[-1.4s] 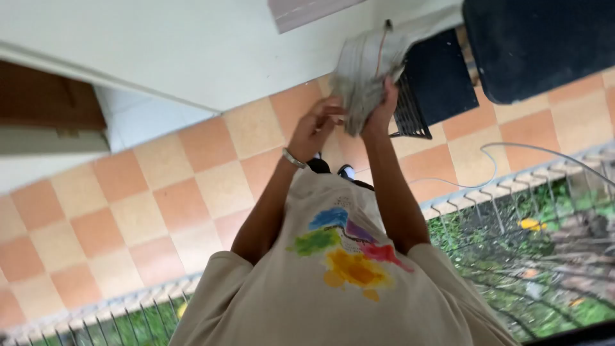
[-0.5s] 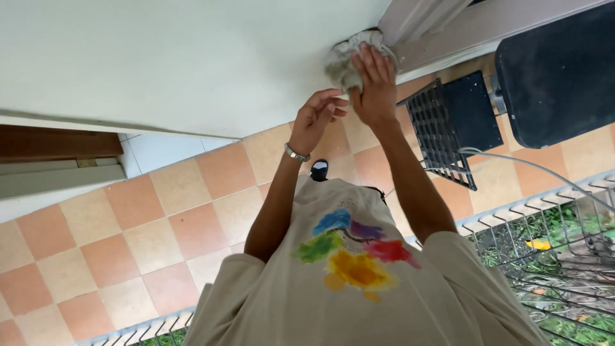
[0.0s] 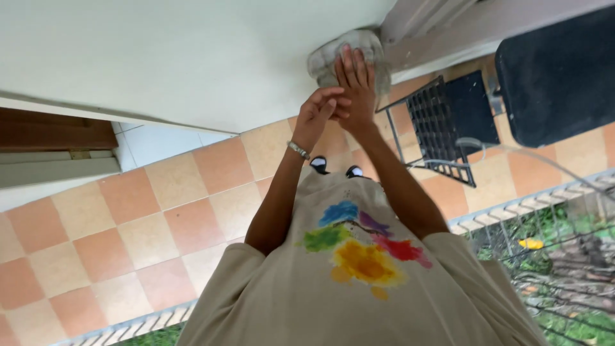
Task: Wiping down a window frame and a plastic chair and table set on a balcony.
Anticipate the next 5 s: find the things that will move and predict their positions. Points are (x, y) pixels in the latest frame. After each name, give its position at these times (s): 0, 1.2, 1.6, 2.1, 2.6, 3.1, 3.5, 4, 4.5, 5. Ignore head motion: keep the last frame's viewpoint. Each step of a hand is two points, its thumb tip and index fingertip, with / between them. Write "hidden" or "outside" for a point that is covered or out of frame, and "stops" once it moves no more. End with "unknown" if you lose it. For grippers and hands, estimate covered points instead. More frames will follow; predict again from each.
light grey cleaning cloth: (348, 63) (377, 68) (400, 49) (456, 28) (378, 59) (401, 58) (475, 26) (477, 16) (480, 24) (487, 16)
left hand: (333, 102)/(340, 91) (358, 104)/(356, 71) (378, 89)/(385, 65) (376, 96)/(379, 76) (397, 79)/(388, 56) (412, 69)/(423, 56) (483, 32)/(504, 9) (489, 25)/(511, 2) (487, 36)/(515, 8) (491, 39)/(522, 3)
right hand: (329, 86)/(336, 54) (379, 90)/(387, 56) (377, 72)/(409, 45) (447, 37)/(471, 18) (400, 80)/(390, 67) (518, 98)/(490, 86) (550, 87)/(508, 82) (590, 98)/(542, 84) (578, 104)/(527, 90) (585, 95)/(530, 80)

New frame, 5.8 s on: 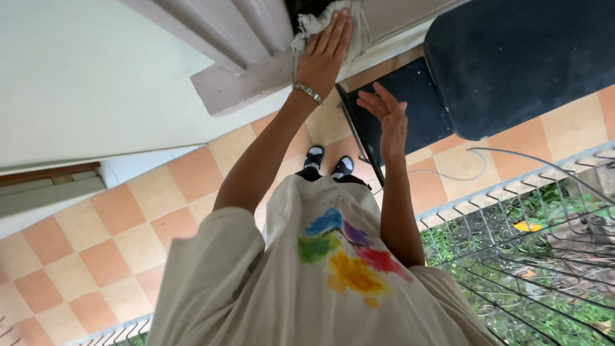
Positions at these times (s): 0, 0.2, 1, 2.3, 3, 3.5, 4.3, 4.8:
light grey cleaning cloth: (330, 36) (312, 46) (353, 24) (359, 20) (396, 1) (407, 7) (413, 2) (440, 3)
left hand: (343, 43)/(349, 18) (313, 58)/(322, 31) (369, 26)/(382, 0) (372, 35)/(384, 6) (344, 49)/(358, 24) (352, 29)/outside (354, 49)/outside (358, 48)/outside
right hand: (406, 105)/(375, 86) (398, 109)/(367, 90) (407, 127)/(380, 105) (392, 95)/(384, 78) (374, 25)/outside (388, 29)/outside (380, 22)/outside (393, 23)/outside

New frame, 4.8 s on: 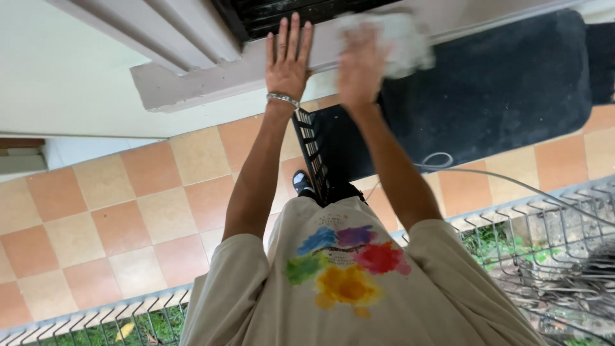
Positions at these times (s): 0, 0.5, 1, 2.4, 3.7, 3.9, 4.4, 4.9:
light grey cleaning cloth: (386, 44) (376, 35) (469, 16) (465, 16) outside outside outside outside
left hand: (313, 70)/(307, 24) (311, 70)/(308, 23) (310, 68)/(307, 21) (312, 69)/(291, 17) outside (531, 15)/outside (553, 9)/outside outside
right hand: (343, 53)/(346, 27) (356, 45)/(352, 22) (470, 1)/outside (446, 21)/outside outside outside outside outside

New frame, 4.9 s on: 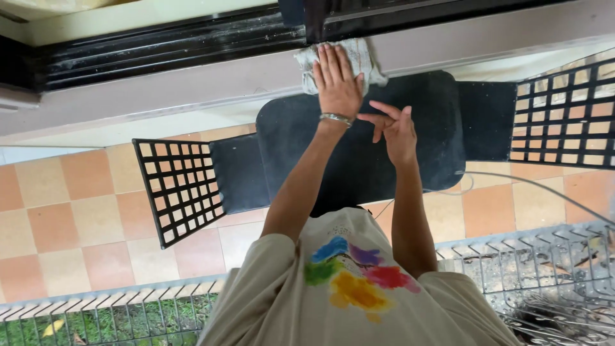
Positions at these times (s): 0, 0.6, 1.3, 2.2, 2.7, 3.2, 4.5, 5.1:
light grey cleaning cloth: (339, 65) (399, 60) (437, 56) (548, 34) (477, 38) (556, 27) outside outside
left hand: (362, 70)/(337, 46) (392, 70)/(403, 38) (442, 57)/(451, 30) (427, 64)/(448, 48) (381, 76)/(395, 43) (399, 75)/(410, 38) (606, 50)/outside outside
right hand: (412, 108)/(372, 103) (453, 140)/(406, 122) (535, 126)/(485, 106) (507, 52)/(523, 22) (445, 65)/(449, 35) (511, 39)/(520, 13) outside outside

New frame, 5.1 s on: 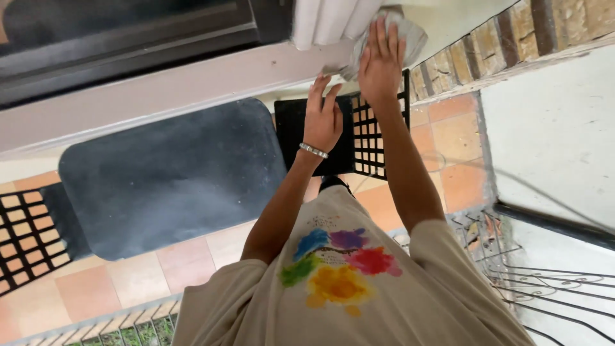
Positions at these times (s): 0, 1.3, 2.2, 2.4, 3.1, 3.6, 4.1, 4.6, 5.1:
light grey cleaning cloth: (387, 42) (387, 49) (386, 47) (389, 59) (398, 44) (400, 80) (376, 28) (382, 112) (395, 77)
left hand: (333, 106)/(341, 84) (397, 70)/(399, 30) (388, 57)/(399, 28) (391, 63)/(402, 36) (398, 51)/(407, 29) (397, 96)/(401, 71) (402, 45)/(393, 19) (412, 106)/(415, 84) (383, 127)/(397, 113)
right hand: (368, 47)/(374, 24) (492, 51)/(450, 29) (479, 57)/(443, 38) (475, 58)/(444, 40) (447, 85)/(427, 62) (409, 112)/(407, 81) (383, 48)/(397, 20) (399, 112)/(400, 101) (416, 83)/(402, 69)

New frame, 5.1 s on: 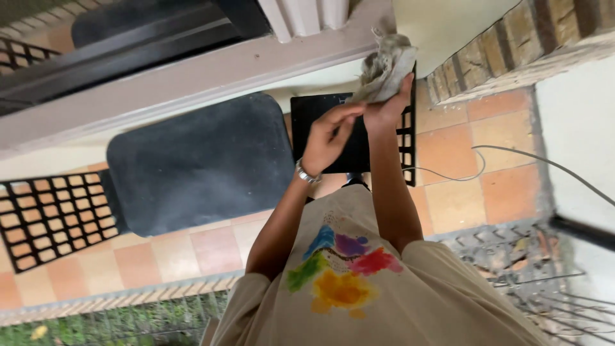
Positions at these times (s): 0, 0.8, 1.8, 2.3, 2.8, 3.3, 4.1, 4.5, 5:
light grey cleaning cloth: (385, 69) (352, 61) (397, 42) (337, 60) (354, 55) (276, 80) (286, 77) (213, 103) (220, 96)
left hand: (349, 121)/(360, 106) (253, 144)/(260, 137) (281, 160)/(288, 154) (298, 157)/(302, 150) (299, 161)/(304, 155) (301, 170)/(306, 164) (225, 164)/(237, 160) (221, 135)/(233, 134) (206, 104)/(223, 93)
right hand: (406, 75)/(394, 61) (354, 65)/(367, 61) (399, 41)/(412, 39) (345, 58)/(367, 52) (365, 50)/(374, 44) (302, 66)/(310, 68) (291, 76)/(305, 67) (216, 90)/(243, 88) (257, 112)/(270, 100)

